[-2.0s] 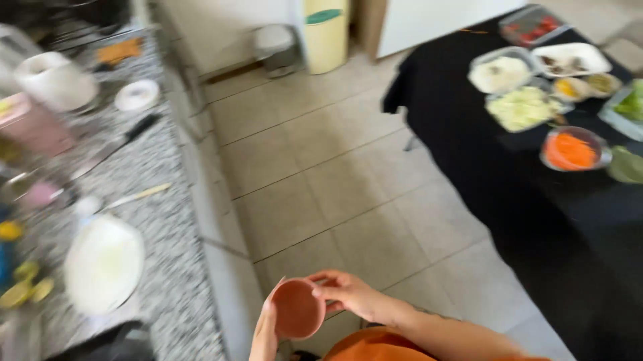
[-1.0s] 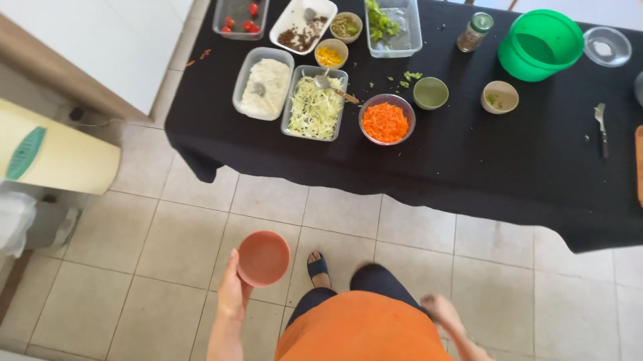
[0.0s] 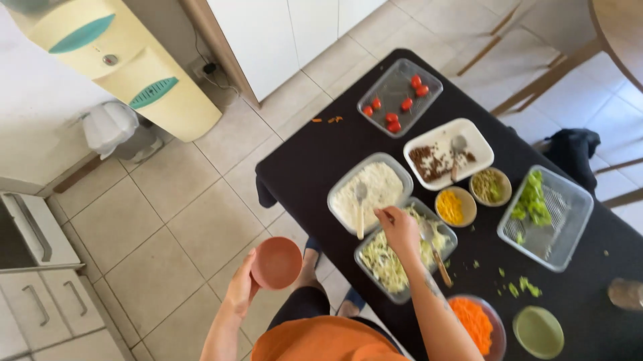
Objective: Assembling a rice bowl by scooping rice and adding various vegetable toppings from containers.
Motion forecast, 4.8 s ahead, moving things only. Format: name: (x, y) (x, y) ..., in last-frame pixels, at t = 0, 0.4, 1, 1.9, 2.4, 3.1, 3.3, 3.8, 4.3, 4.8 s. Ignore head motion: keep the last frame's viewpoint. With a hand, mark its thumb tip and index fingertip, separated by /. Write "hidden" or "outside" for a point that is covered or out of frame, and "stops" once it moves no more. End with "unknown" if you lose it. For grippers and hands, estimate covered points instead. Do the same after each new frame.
small terracotta bowl: (276, 263) (310, 166) (327, 152) (337, 156) (334, 161) (333, 166) (334, 168) (351, 166) (338, 162) (342, 168)
small lettuce piece: (495, 190) (495, 190) (495, 190) (495, 190) (495, 190) (495, 190) (492, 191) (514, 230) (485, 255) (485, 255)
left hand: (255, 249)/(271, 245) (297, 146)/(312, 157) (318, 130)/(330, 142) (331, 134)/(337, 146) (328, 138)/(333, 148) (331, 143)/(332, 154) (333, 146)/(334, 155) (351, 142)/(355, 153) (333, 139)/(337, 148) (338, 145)/(343, 155)
right hand: (376, 212)/(380, 219) (396, 180)/(399, 187) (442, 166)/(462, 175) (458, 172)/(459, 174) (442, 166)/(450, 172) (504, 195)/(505, 191) (502, 193)/(503, 196) (520, 234)/(524, 231) (456, 192)/(458, 194) (440, 256)/(444, 258)

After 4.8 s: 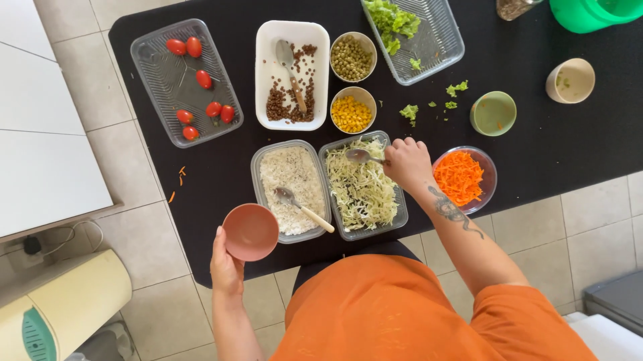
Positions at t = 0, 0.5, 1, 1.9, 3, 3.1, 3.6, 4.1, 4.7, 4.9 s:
small terracotta bowl: (249, 232) (306, 197) (349, 141) (363, 98) (340, 66) (342, 62) (334, 73) (348, 88) (352, 93) (339, 89)
metal spoon with brown wooden handle: (374, 158) (398, 147) (379, 72) (372, 44) (381, 52) (369, 56) (377, 43) (368, 62) (364, 72) (368, 72)
left hand: (218, 229)/(234, 220) (288, 178)/(300, 173) (340, 119)/(340, 115) (356, 71)/(355, 81) (317, 50)/(320, 54) (318, 48)/(320, 52) (314, 55)/(316, 62) (332, 64)/(330, 68) (335, 69)/(335, 75) (321, 69)/(323, 72)
right hand: (388, 163)/(391, 160) (400, 149)/(398, 145) (393, 85)/(390, 76) (386, 54)/(381, 45) (389, 52)/(384, 45) (382, 57)/(377, 51) (391, 58)/(386, 50) (378, 72)/(374, 65) (368, 74)/(366, 71) (375, 72)/(371, 68)

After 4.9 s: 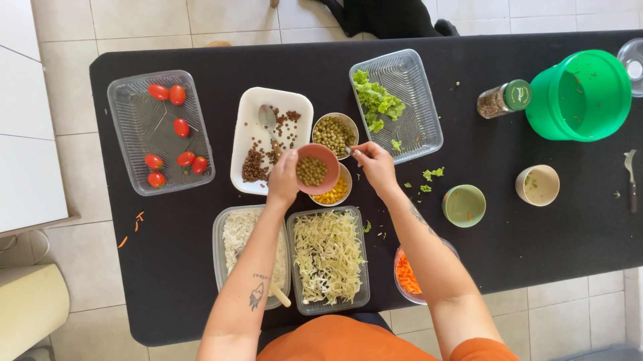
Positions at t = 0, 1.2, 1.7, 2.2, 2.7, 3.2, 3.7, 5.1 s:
small terracotta bowl: (314, 168) (323, 172) (322, 171) (322, 156) (304, 173) (398, 278) (485, 305) (456, 298)
metal spoon with brown wooden handle: (349, 149) (355, 129) (352, 145) (349, 155) (352, 140) (353, 153) stops
left hand: (298, 150)/(303, 147) (306, 150)/(309, 148) (309, 151)/(311, 148) (297, 140)/(299, 136) (275, 163)/(278, 155) (379, 254)/(392, 238) (437, 314)/(431, 286) outside
right hand: (355, 152)/(351, 148) (365, 143)/(361, 134) (360, 150)/(355, 145) (362, 165)/(355, 159) (361, 150)/(358, 144) (430, 282)/(424, 249) (512, 327)/(510, 293) (465, 301)/(475, 275)

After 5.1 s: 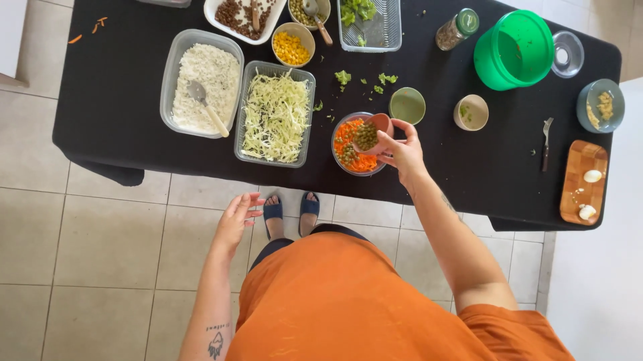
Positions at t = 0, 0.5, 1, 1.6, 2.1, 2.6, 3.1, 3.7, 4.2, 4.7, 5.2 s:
small terracotta bowl: (374, 134) (372, 148) (381, 134) (371, 124) (376, 150) (378, 125) (388, 131) (432, 140) (401, 133) (390, 120) (280, 106)
left hand: (245, 190)/(257, 193) (245, 191)/(257, 193) (252, 190)/(262, 192) (249, 193)/(258, 194) (251, 193)/(260, 194) (252, 195)/(260, 195) (322, 177)/(324, 169) (374, 174)/(363, 143) (373, 157)/(394, 139) (353, 152)/(346, 147) (258, 81)/(260, 87)
right hand: (380, 128)/(394, 119) (371, 148)/(384, 130) (380, 133)/(396, 117) (368, 127)/(384, 109) (371, 157)/(384, 133) (371, 135)/(385, 109) (386, 151)/(403, 127) (448, 152)/(459, 135) (410, 146)/(424, 123) (398, 134)/(407, 115) (324, 61)/(325, 55)

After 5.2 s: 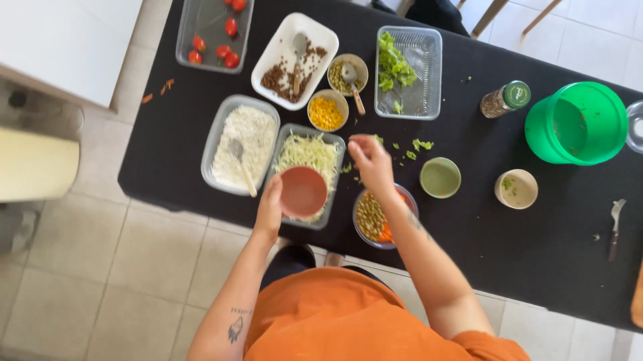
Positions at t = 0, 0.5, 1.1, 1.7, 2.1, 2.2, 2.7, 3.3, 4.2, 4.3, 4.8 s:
small terracotta bowl: (300, 192) (265, 142) (300, 137) (313, 139) (308, 136) (301, 131) (299, 100) (304, 129) (300, 121) (299, 118) (305, 100)
metal spoon with brown wooden handle: (355, 89) (358, 79) (334, 121) (346, 114) (344, 122) (343, 121) (341, 106) (343, 101) (342, 124) (342, 119) (324, 102)
left hand: (281, 173)/(286, 170) (254, 114)/(267, 124) (301, 113)/(308, 120) (312, 114)/(318, 123) (309, 112)/(315, 121) (304, 106)/(309, 116) (290, 72)/(300, 82) (303, 100)/(309, 113) (299, 96)/(306, 105) (296, 90)/(303, 100) (292, 72)/(304, 82)
right hand: (352, 145)/(354, 138) (369, 102)/(367, 86) (357, 137)/(342, 120) (356, 130)/(348, 116) (350, 125)/(346, 120) (351, 125)/(347, 120) (349, 112)/(343, 104) (356, 118)/(345, 102) (352, 131)/(346, 126) (353, 128)/(348, 123) (344, 119)/(330, 105)

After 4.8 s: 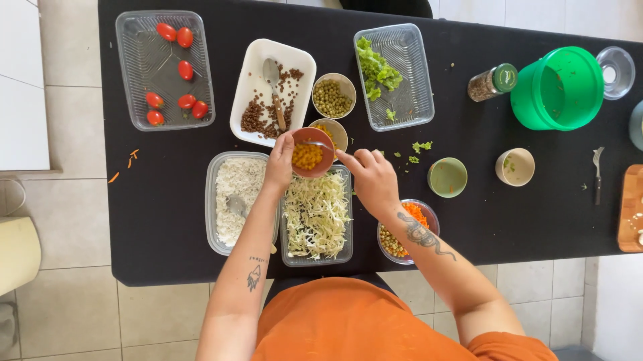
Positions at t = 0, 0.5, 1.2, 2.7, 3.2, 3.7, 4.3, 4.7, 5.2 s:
small terracotta bowl: (310, 152) (312, 178) (310, 177) (346, 215) (438, 355) outside (481, 282) (466, 253) (489, 266)
metal spoon with brown wooden handle: (333, 150) (336, 137) (349, 148) (359, 158) stops
left hand: (292, 131)/(301, 129) (305, 155)/(307, 156) (304, 153)/(308, 154) (343, 194)/(353, 193) unknown
right hand: (358, 164)/(340, 153) (357, 144)/(343, 139) (364, 152)/(355, 149) (389, 204)/(384, 185) outside/(447, 350) outside (496, 304)/(505, 278) (483, 272)/(489, 248) (508, 289)/(512, 269)

